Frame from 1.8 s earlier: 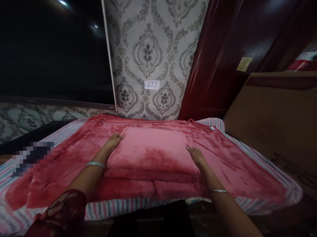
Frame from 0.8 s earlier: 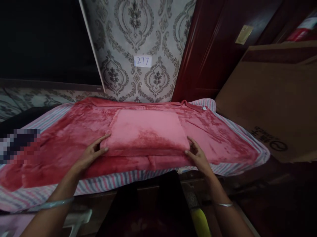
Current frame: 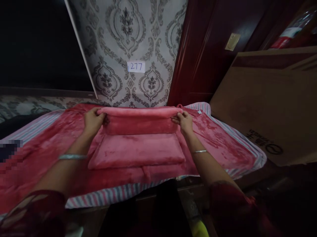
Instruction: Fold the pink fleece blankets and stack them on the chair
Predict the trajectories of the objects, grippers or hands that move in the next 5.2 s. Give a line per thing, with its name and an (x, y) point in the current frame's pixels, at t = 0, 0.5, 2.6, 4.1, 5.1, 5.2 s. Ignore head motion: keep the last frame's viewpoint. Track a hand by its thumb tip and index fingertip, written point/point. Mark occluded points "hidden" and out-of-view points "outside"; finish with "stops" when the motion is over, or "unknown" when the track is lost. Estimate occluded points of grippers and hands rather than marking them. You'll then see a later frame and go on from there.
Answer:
right hand: (176, 114)/(177, 113) (178, 134)/(177, 133) (174, 139)/(176, 144) (180, 156)/(182, 162) (156, 149)/(154, 140) (157, 151)/(155, 141)

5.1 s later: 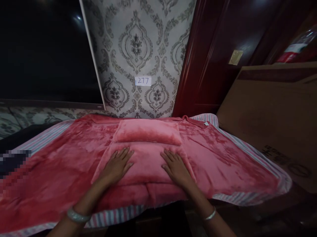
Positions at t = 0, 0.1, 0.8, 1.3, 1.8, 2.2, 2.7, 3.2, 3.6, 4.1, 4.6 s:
left hand: (132, 160)/(134, 151) (131, 163)/(133, 152) (150, 122)/(149, 120) (149, 130)/(149, 129) (120, 169)/(126, 158) (103, 169)/(101, 158) (106, 165)/(109, 160) (98, 165)/(102, 161) (105, 165)/(111, 159) (106, 170)/(112, 163) (107, 173)/(110, 167)
right hand: (162, 164)/(160, 153) (163, 166)/(161, 154) (162, 166)/(160, 154) (164, 164)/(161, 154) (192, 180)/(188, 173) (191, 174)/(191, 168) (186, 166)/(189, 173) (188, 171)/(189, 180) stops

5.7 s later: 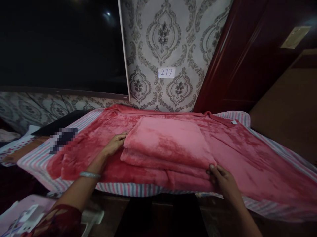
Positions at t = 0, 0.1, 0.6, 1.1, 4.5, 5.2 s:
left hand: (132, 141)/(133, 140) (133, 140)/(135, 138) (135, 141)/(139, 135) (134, 143)/(136, 136) (132, 144)/(129, 148) (133, 134)/(131, 132)
right hand: (210, 164)/(209, 175) (210, 163)/(209, 174) (210, 163)/(209, 173) (210, 163)/(208, 172) (210, 165)/(209, 155) (213, 154)/(208, 148)

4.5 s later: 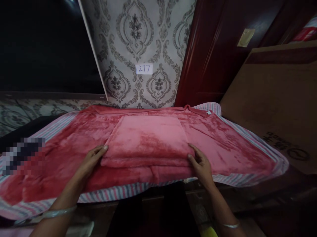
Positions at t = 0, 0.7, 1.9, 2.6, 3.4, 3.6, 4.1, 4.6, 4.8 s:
left hand: (110, 148)/(109, 153) (111, 137)/(109, 135) (161, 156)/(164, 143) (161, 163)/(167, 147) (145, 165)/(147, 148) (145, 167)/(148, 149) (144, 166)/(148, 149) (130, 159)/(132, 147) (131, 160)/(133, 149)
right hand: (188, 155)/(187, 146) (189, 144)/(186, 140) (158, 134)/(153, 129) (166, 124)/(166, 120) (139, 138)/(133, 131) (147, 125)/(146, 121) (150, 122)/(150, 118) (123, 139)/(116, 134) (125, 129)/(122, 124)

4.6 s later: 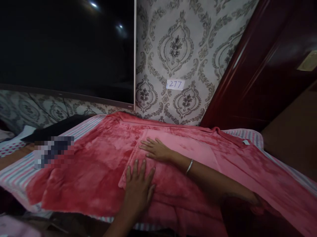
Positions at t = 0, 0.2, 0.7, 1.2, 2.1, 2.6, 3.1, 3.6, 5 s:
left hand: (151, 181)/(154, 166) (151, 183)/(155, 169) (152, 183)/(154, 168) (143, 185)/(149, 179) (158, 140)/(158, 134) (160, 136)/(160, 130) (188, 173)/(195, 166) (178, 143)/(179, 137) (205, 144)/(203, 142)
right hand: (145, 154)/(139, 146) (147, 142)/(144, 135) (152, 134)/(151, 130) (146, 176)/(139, 165) (146, 184)/(137, 169) (148, 185)/(139, 170) (169, 200)/(158, 181) (173, 197)/(161, 178) (198, 209)/(187, 181)

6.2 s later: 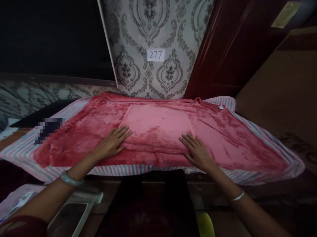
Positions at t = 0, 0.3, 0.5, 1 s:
left hand: (125, 146)/(132, 133) (118, 145)/(129, 132) (119, 144)/(125, 130) (116, 144)/(122, 131)
right hand: (184, 151)/(179, 138) (189, 152)/(182, 136) (189, 152)/(184, 136) (189, 152)/(186, 136)

